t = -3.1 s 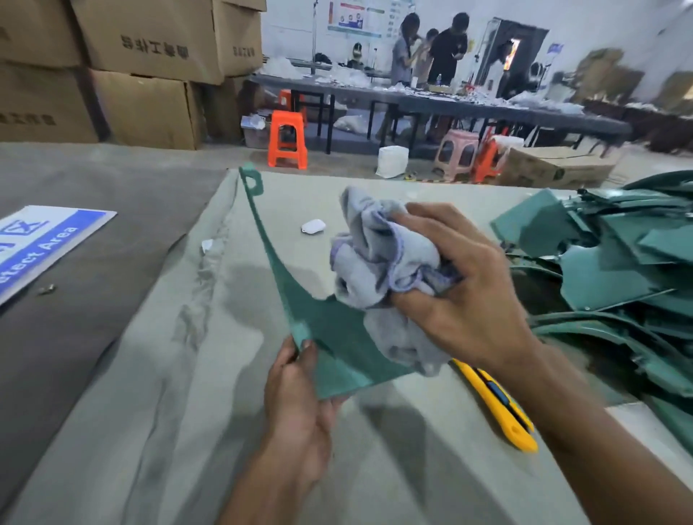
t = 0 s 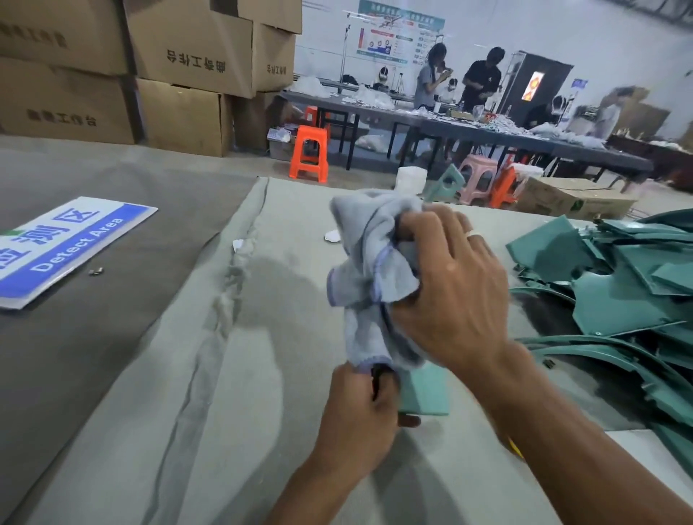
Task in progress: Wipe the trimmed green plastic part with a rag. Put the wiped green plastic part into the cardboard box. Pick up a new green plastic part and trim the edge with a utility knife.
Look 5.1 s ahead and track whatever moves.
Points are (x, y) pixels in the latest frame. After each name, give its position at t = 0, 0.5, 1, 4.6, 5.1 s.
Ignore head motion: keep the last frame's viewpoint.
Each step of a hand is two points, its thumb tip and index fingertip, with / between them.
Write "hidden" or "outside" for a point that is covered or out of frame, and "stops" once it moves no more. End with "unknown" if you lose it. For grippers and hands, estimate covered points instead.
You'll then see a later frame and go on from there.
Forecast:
grey-blue rag: (374, 271) (434, 226) (477, 194) (356, 262) (356, 262)
green plastic part: (420, 384) (387, 336) (337, 328) hidden hidden
left hand: (387, 371)/(398, 362) (371, 349)/(382, 353) (316, 345)/(323, 331) unknown

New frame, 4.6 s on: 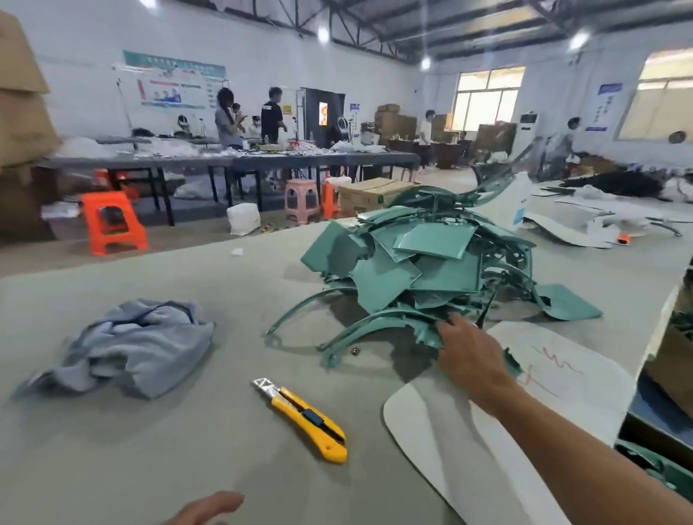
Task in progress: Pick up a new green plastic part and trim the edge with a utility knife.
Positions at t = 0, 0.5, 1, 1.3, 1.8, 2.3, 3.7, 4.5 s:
green plastic part: hidden hidden (168, 432) (160, 423) (98, 417) outside (87, 438) (62, 474)
yellow utility knife: (305, 422) (305, 422) (305, 422) (306, 378) (210, 369) (182, 407) (148, 447) (149, 440)

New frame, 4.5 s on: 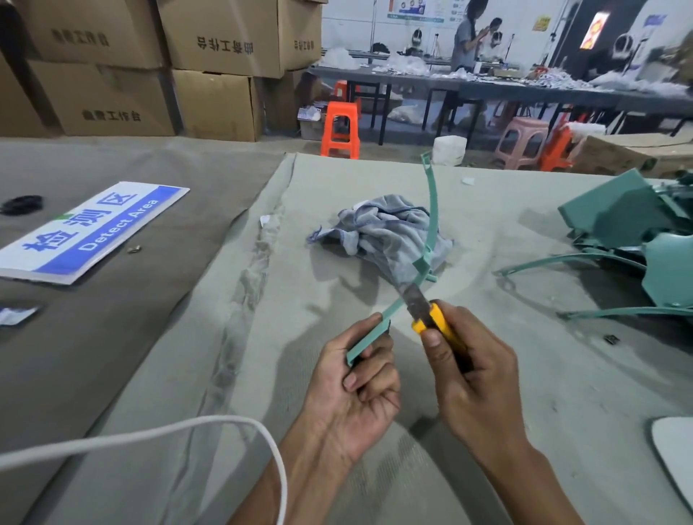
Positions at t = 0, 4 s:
green plastic part: (388, 316) (408, 283)
yellow utility knife: (435, 325) (518, 346)
left hand: (386, 323)/(376, 331) (263, 330)/(261, 316)
right hand: (428, 326)/(418, 318) (440, 308)/(453, 325)

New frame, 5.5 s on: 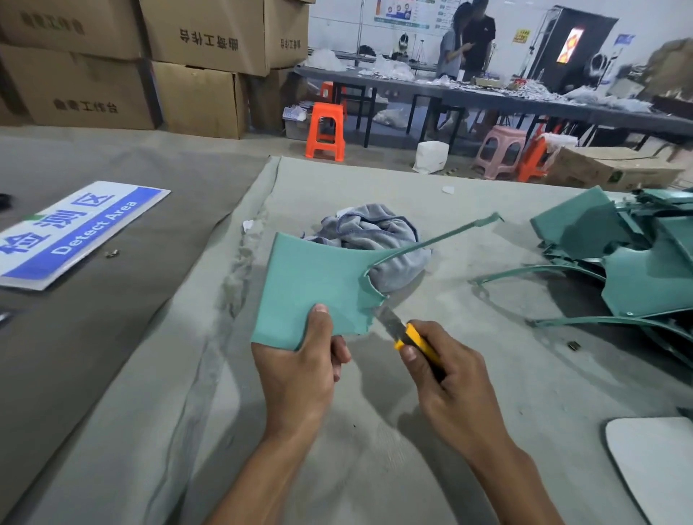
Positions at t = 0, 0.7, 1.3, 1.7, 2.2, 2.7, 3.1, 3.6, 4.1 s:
green plastic part: (319, 287) (333, 290) (338, 294) (366, 297) (308, 289) (323, 291) (323, 292) (321, 290) (328, 298)
yellow utility knife: (417, 346) (446, 334) (470, 333) (445, 354) (409, 351) (416, 345) (422, 348) (420, 335) (427, 333)
left hand: (321, 303)/(329, 308) (330, 308)/(343, 315) (337, 315)/(347, 322) (378, 323)/(387, 333) (332, 302)/(339, 308) (350, 310)/(360, 316) (350, 309)/(361, 314) (345, 304)/(362, 318) (353, 313)/(370, 327)
right hand: (407, 344)/(403, 342) (435, 329)/(433, 319) (455, 322)/(452, 320) (407, 335)/(402, 356) (401, 348)/(402, 358) (411, 340)/(408, 347) (415, 340)/(411, 349) (414, 330)/(413, 336) (422, 325)/(422, 319)

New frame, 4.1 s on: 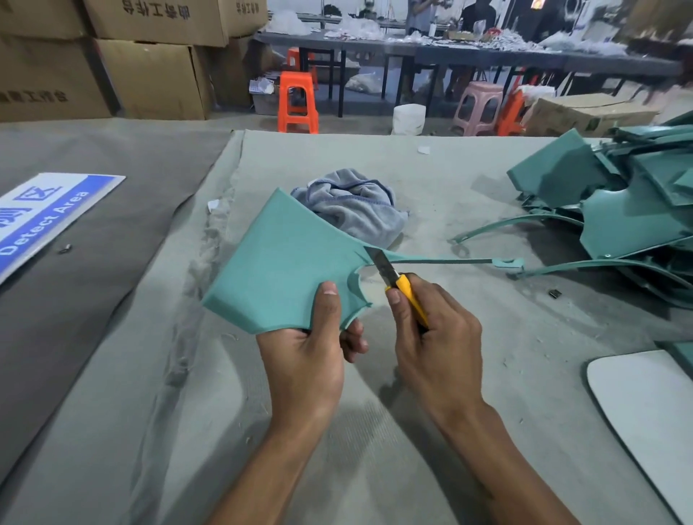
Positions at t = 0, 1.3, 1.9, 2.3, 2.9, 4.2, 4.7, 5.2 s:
green plastic part: (295, 268) (262, 273) (370, 309) (435, 240) (460, 315) (391, 273) (406, 283) (343, 199)
yellow utility knife: (405, 294) (467, 278) (479, 318) (480, 314) (445, 366) (509, 293) (506, 289) (514, 279)
left hand: (324, 282)/(342, 294) (291, 284)/(303, 286) (353, 347)/(357, 326) (300, 263)/(357, 265) (378, 337)/(398, 345) (332, 300)/(347, 296) (351, 305)/(359, 293) (325, 258)/(327, 242)
right hand: (399, 287)/(400, 281) (463, 270)/(471, 250) (473, 255)/(437, 277) (465, 267)/(474, 278) (458, 275)/(455, 293) (477, 282)/(511, 321) (487, 291)/(509, 322) (493, 254)/(493, 293)

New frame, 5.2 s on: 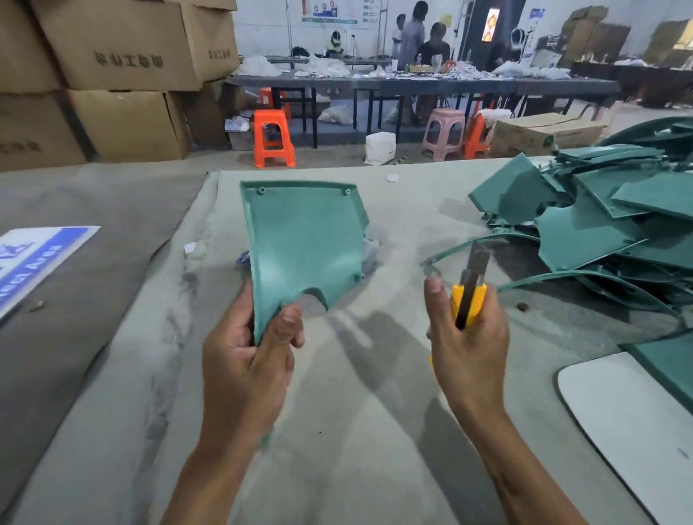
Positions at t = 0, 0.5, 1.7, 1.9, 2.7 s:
green plastic part: (303, 240) (394, 271) (396, 279) (299, 231) (370, 320)
yellow utility knife: (468, 300) (433, 310) (481, 326) (436, 339) (439, 336)
left hand: (289, 297)/(291, 282) (389, 349)/(364, 296) (384, 368)/(365, 312) (293, 315)/(302, 323) (303, 338)/(307, 306)
right hand: (445, 279)/(452, 315) (438, 283)/(416, 278) (487, 280)/(466, 300) (431, 295)/(401, 301) (406, 295)/(420, 312)

